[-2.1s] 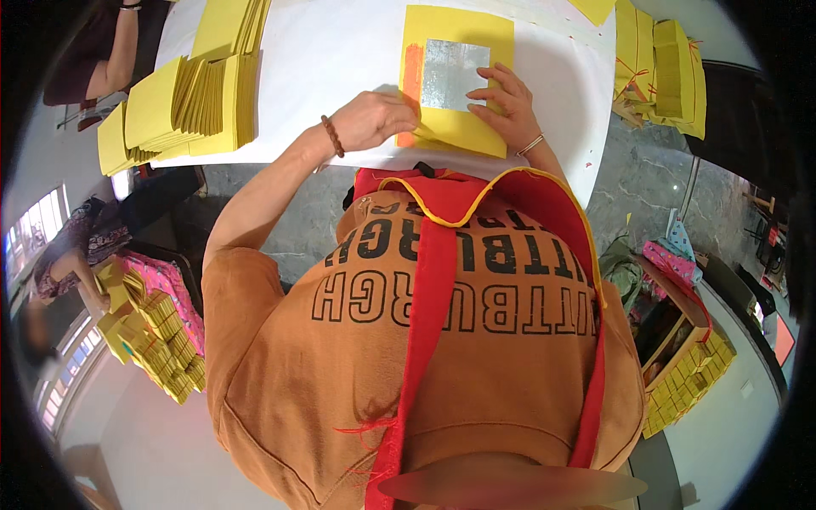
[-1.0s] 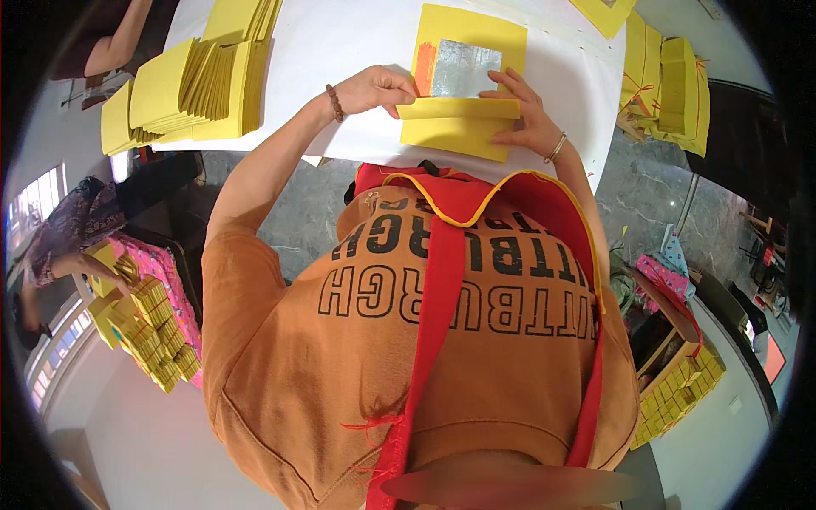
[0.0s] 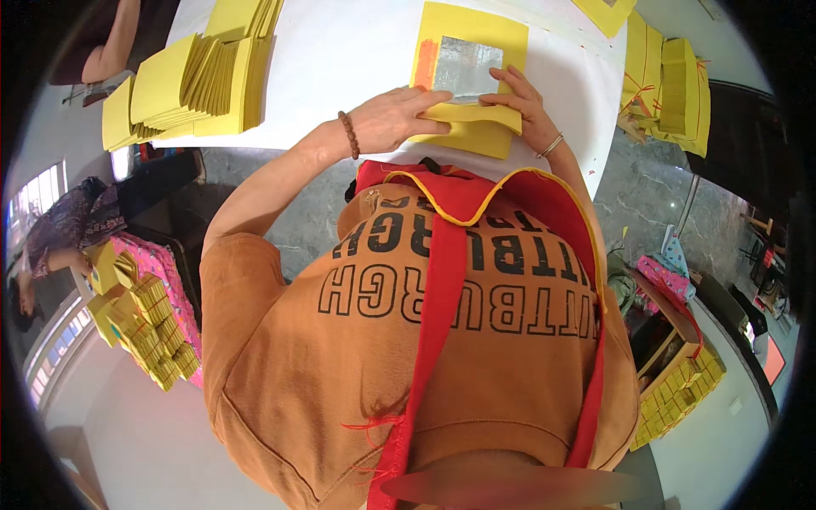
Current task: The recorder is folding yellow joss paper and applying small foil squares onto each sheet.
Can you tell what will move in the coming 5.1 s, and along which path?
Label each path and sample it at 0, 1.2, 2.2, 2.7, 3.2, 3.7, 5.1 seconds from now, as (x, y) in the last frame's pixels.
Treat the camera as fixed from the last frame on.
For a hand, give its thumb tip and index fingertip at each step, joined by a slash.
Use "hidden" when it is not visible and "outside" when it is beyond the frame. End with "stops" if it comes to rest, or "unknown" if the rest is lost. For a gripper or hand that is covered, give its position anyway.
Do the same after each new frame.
left hand: (414, 126)/(455, 122) (416, 129)/(432, 117) (403, 96)/(427, 78) (413, 106)/(415, 101) (416, 84)/(411, 98) (417, 81)/(409, 97) (459, 86)/(461, 47)
right hand: (496, 111)/(482, 99) (494, 114)/(483, 98) (502, 119)/(492, 105) (497, 131)/(494, 119) (501, 104)/(512, 85) (504, 96)/(515, 81) (441, 109)/(456, 72)

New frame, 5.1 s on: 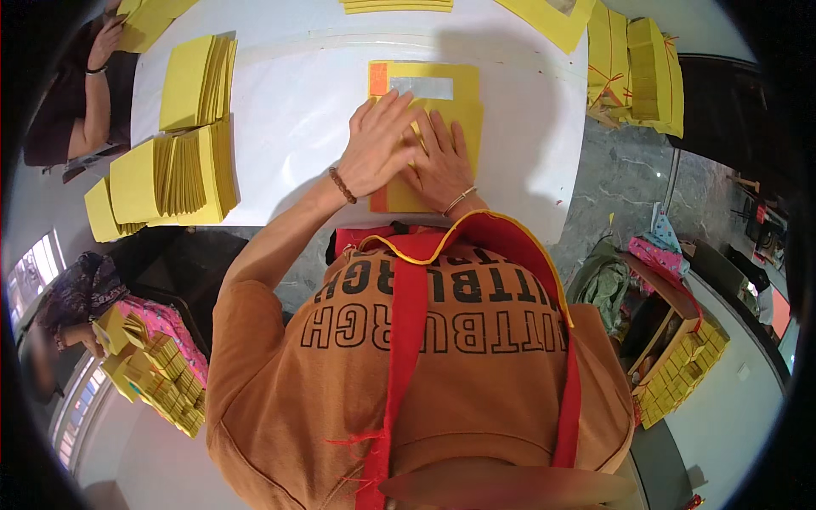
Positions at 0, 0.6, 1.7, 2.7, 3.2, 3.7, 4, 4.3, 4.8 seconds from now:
yellow joss paper bunch with silver foil: (427, 134) (420, 134) outside hidden hidden hidden hidden hidden hidden
yellow joss paper bunch with silver foil: (426, 80) (426, 80) (426, 80) (424, 162) (414, 176) stops
left hand: (413, 145)/(410, 102) (416, 175)/(427, 132) (390, 5)/outside (388, 172)/(398, 152) (387, 187)/(389, 178) (386, 168)/(387, 170) (383, 163)/(386, 164) (383, 165)/(389, 166) (364, 157)/(389, 137)
right hand: (401, 163)/(410, 123) (444, 137)/(461, 102) (491, 134)/(489, 113) (443, 150)/(442, 130) (458, 137)/(446, 134) (461, 134)/(447, 132) (454, 163)/(441, 142) (453, 161)/(436, 140) (460, 160)/(439, 147)

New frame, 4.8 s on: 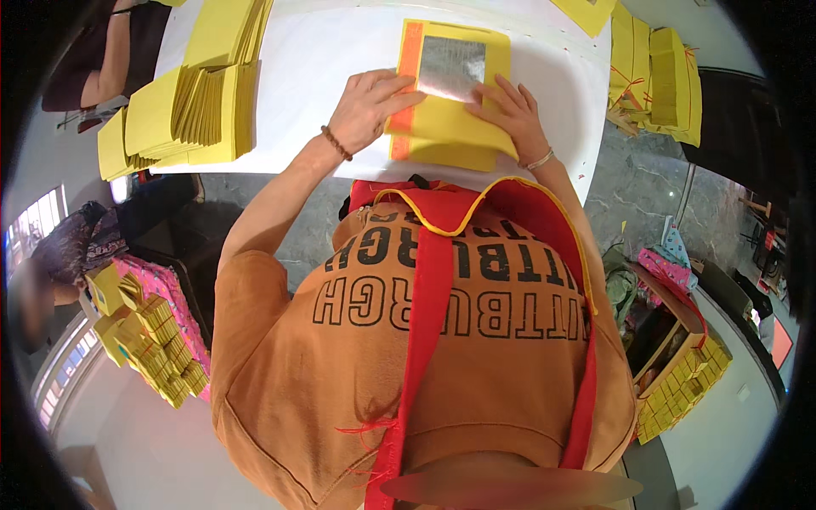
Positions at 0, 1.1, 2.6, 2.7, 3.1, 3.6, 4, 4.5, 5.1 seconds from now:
yellow joss paper bunch with silver foil: (450, 92) (452, 98) (449, 98) (451, 98) (450, 98) (453, 77) outside outside outside
left hand: (391, 112)/(418, 92) (410, 104)/(411, 100) (425, 101)/(435, 68) (427, 104)/(435, 67) (432, 139)/(447, 85) (423, 99)/(449, 68) outside outside outside
right hand: (487, 125)/(467, 108) (478, 109)/(493, 87) (422, 122)/(444, 81) (422, 122)/(444, 82) (450, 112)/(475, 78) (515, 107)/(521, 83) (507, 112)/(513, 89) (498, 114)/(506, 89) (493, 114)/(510, 88)

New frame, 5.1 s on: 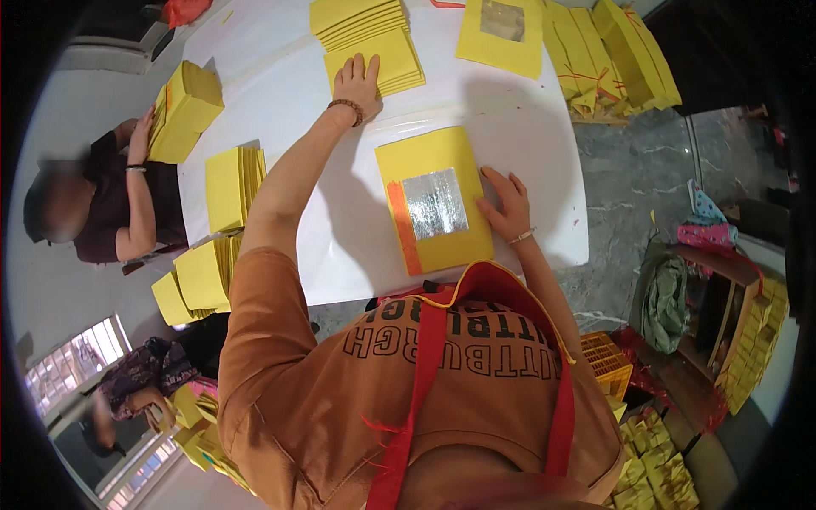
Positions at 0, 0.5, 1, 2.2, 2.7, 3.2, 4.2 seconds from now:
yellow joss paper bunch with silver foil: (433, 201) (433, 201) (432, 208) (434, 211) (433, 205) (434, 207) (439, 233)
left hand: (375, 93)/(376, 57) (383, 109)/(391, 72) (408, 256)/(414, 236) (408, 234)/(411, 238) (407, 231)/(409, 235) (406, 231)/(412, 234) (411, 262)/(419, 250)
right hand: (480, 201)/(486, 171) (481, 199)/(489, 167) (470, 218)/(465, 197) (486, 201)/(462, 203) (472, 225)/(461, 207) (473, 218)/(462, 207) (485, 259)/(474, 245)

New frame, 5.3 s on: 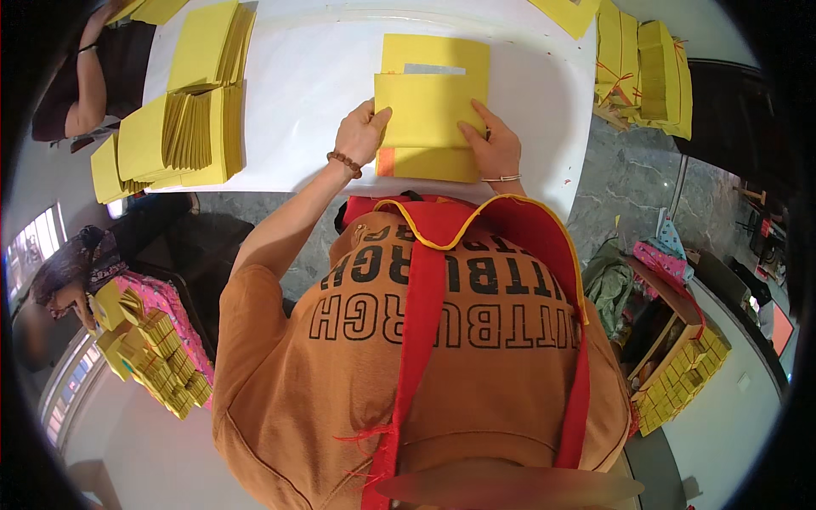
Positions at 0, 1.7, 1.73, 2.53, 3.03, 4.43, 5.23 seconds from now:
yellow joss paper bunch with silver foil: (431, 111) (430, 111) (431, 111) (426, 110) outside outside hidden
yellow joss paper bunch with silver foil: (436, 55) (436, 55) (436, 55) (436, 55) (436, 55) (436, 55) (423, 119)
left hand: (387, 110)/(385, 120) (421, 104)/(422, 75) (423, 106)/(421, 74) (422, 140)/(443, 109) outside outside (392, 160)/(391, 153)
right hand: (462, 126)/(475, 104) (412, 130)/(427, 88) (411, 130)/(426, 88) (485, 108)/(485, 84) (489, 110)/(485, 92) (467, 128)/(476, 103) (462, 125)/(450, 130)

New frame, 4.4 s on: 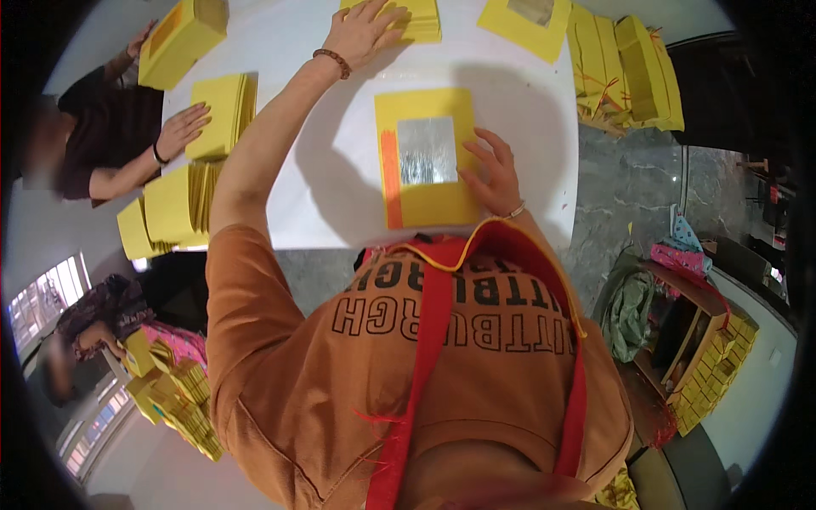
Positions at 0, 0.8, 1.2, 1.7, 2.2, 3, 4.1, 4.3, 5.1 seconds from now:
left hand: (397, 34)/(404, 11) (400, 209)/(398, 203) (393, 193)/(391, 192) (389, 187)/(392, 190) (387, 182)/(393, 173) (391, 190)/(395, 181) (389, 145)/(378, 141) (439, 148)/(433, 121) (416, 141)/(421, 121)
right hand: (464, 170)/(469, 145) (460, 168)/(450, 173) (473, 162)/(451, 169) (485, 154)/(450, 160) (459, 177)/(452, 160) (471, 189)/(464, 178) (465, 152)/(473, 134) (463, 151)/(473, 132) (416, 169)/(422, 132)

